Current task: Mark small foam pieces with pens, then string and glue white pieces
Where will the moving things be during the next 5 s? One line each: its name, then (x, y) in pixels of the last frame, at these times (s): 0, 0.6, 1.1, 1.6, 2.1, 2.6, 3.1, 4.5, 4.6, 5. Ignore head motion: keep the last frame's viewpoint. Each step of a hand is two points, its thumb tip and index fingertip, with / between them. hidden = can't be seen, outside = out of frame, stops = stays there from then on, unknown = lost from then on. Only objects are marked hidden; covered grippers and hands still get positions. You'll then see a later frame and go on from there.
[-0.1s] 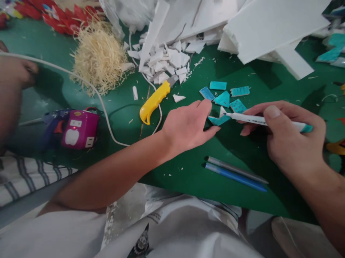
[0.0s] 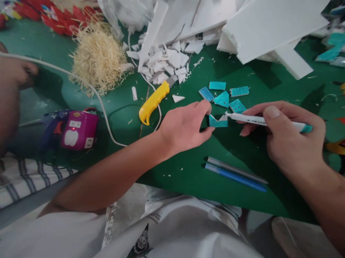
white marker with teal end: (268, 122) (266, 126) (255, 128) (252, 127) (254, 128) (251, 126) (253, 127) (255, 127) (257, 133) (258, 127)
V-notched teal foam piece: (218, 123) (211, 119) stops
right hand: (257, 109)/(245, 117) (254, 112)/(242, 121) (240, 118)/(234, 124) (238, 118)/(232, 124) (238, 117)/(232, 127) (237, 118)/(231, 124) (239, 118)/(232, 125) (241, 117)/(234, 126) (241, 120)/(234, 131) (246, 116)/(236, 125)

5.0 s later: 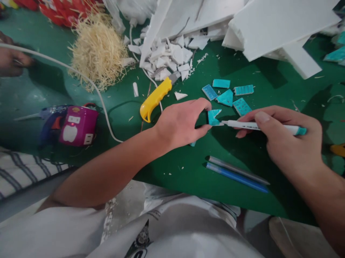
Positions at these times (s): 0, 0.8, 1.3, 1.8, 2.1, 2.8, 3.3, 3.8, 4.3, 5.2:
white marker with teal end: (264, 127) (266, 129) (268, 127) (268, 129) (268, 130) (269, 128) (268, 127) (272, 128) (272, 129) (272, 126)
right hand: (252, 115)/(240, 124) (251, 117)/(241, 127) (251, 112)/(242, 124) (254, 115)/(244, 127) (253, 116)/(244, 126) (255, 113)/(245, 125) (255, 115)/(244, 125) (258, 113)/(247, 125) (256, 113)/(247, 125) (261, 112)/(248, 121)

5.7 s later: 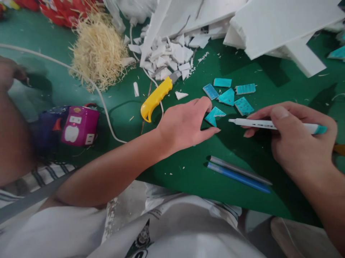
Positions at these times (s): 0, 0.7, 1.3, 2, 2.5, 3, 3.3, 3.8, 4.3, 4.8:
white marker with teal end: (277, 125) (270, 122) (273, 128) (268, 124) (272, 125) (270, 127) (271, 128) (266, 123) (262, 121) (260, 124)
left hand: (212, 128)/(204, 113) (203, 127)/(208, 116) stops
right hand: (264, 110)/(252, 122) (259, 108)/(246, 117) (256, 110)/(246, 123) (257, 110)/(244, 119) (258, 108)/(244, 120) (254, 108)/(243, 124) (255, 110)/(245, 124) (254, 110)/(242, 117) (249, 112)/(239, 117) (246, 112)/(239, 121)

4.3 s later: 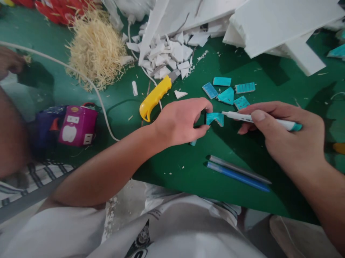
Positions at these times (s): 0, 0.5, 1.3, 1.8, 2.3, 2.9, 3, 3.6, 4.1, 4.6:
white marker with teal end: (261, 120) (260, 123) (258, 120) (264, 120) (272, 120) (270, 122) (273, 122) (267, 119) (266, 121) (268, 122)
right hand: (249, 111)/(239, 116) (246, 111)/(239, 120) (243, 113)/(236, 115) (251, 107)/(241, 115) (258, 106)/(248, 116) (256, 108)/(244, 118) (257, 107)/(245, 118) (253, 106)/(242, 113) (252, 107)/(241, 117) (258, 106)/(243, 119)

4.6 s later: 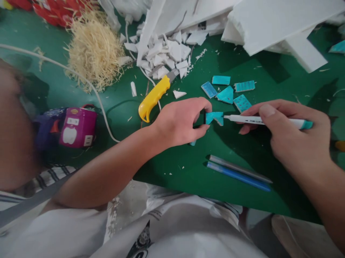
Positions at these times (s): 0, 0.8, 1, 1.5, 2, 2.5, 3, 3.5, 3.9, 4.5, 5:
white marker with teal end: (268, 121) (271, 122) (272, 124) (269, 122) (265, 121) (270, 122) (271, 122) (272, 122) (271, 122) (270, 122) (264, 129)
left hand: (202, 126)/(206, 115) (201, 125)/(207, 116) (202, 125)/(206, 116) (201, 125)/(206, 116) (201, 125)/(206, 116) (202, 125)/(206, 115) (212, 131)/(205, 113) (211, 129)/(198, 113) (208, 125)/(198, 115) (201, 127)/(197, 116) (204, 126)/(201, 116)
right hand: (257, 105)/(242, 118) (259, 105)/(244, 120) (257, 107)/(246, 123) (255, 107)/(242, 119) (249, 107)/(240, 118) (258, 104)/(244, 118) (263, 105)/(244, 119) (261, 106)/(244, 118) (264, 106)/(244, 118) (262, 106)/(243, 118) (248, 114)/(238, 127)

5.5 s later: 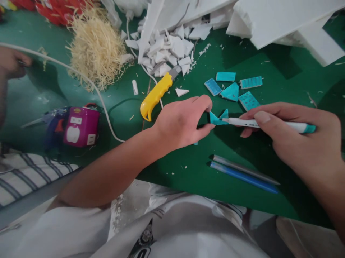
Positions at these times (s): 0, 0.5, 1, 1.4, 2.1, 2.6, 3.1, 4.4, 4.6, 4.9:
white marker with teal end: (268, 125) (273, 123) (276, 129) (276, 123) (274, 119) (285, 124) (287, 123) (284, 120) (285, 121) (276, 117)
right hand: (252, 113)/(241, 122) (258, 110)/(244, 120) (255, 111)/(246, 127) (262, 107)/(247, 120) (261, 105)/(247, 116) (264, 102)/(251, 122) (264, 99)/(251, 122) (266, 100)/(252, 117) (266, 100)/(251, 118) (262, 103)/(249, 110)

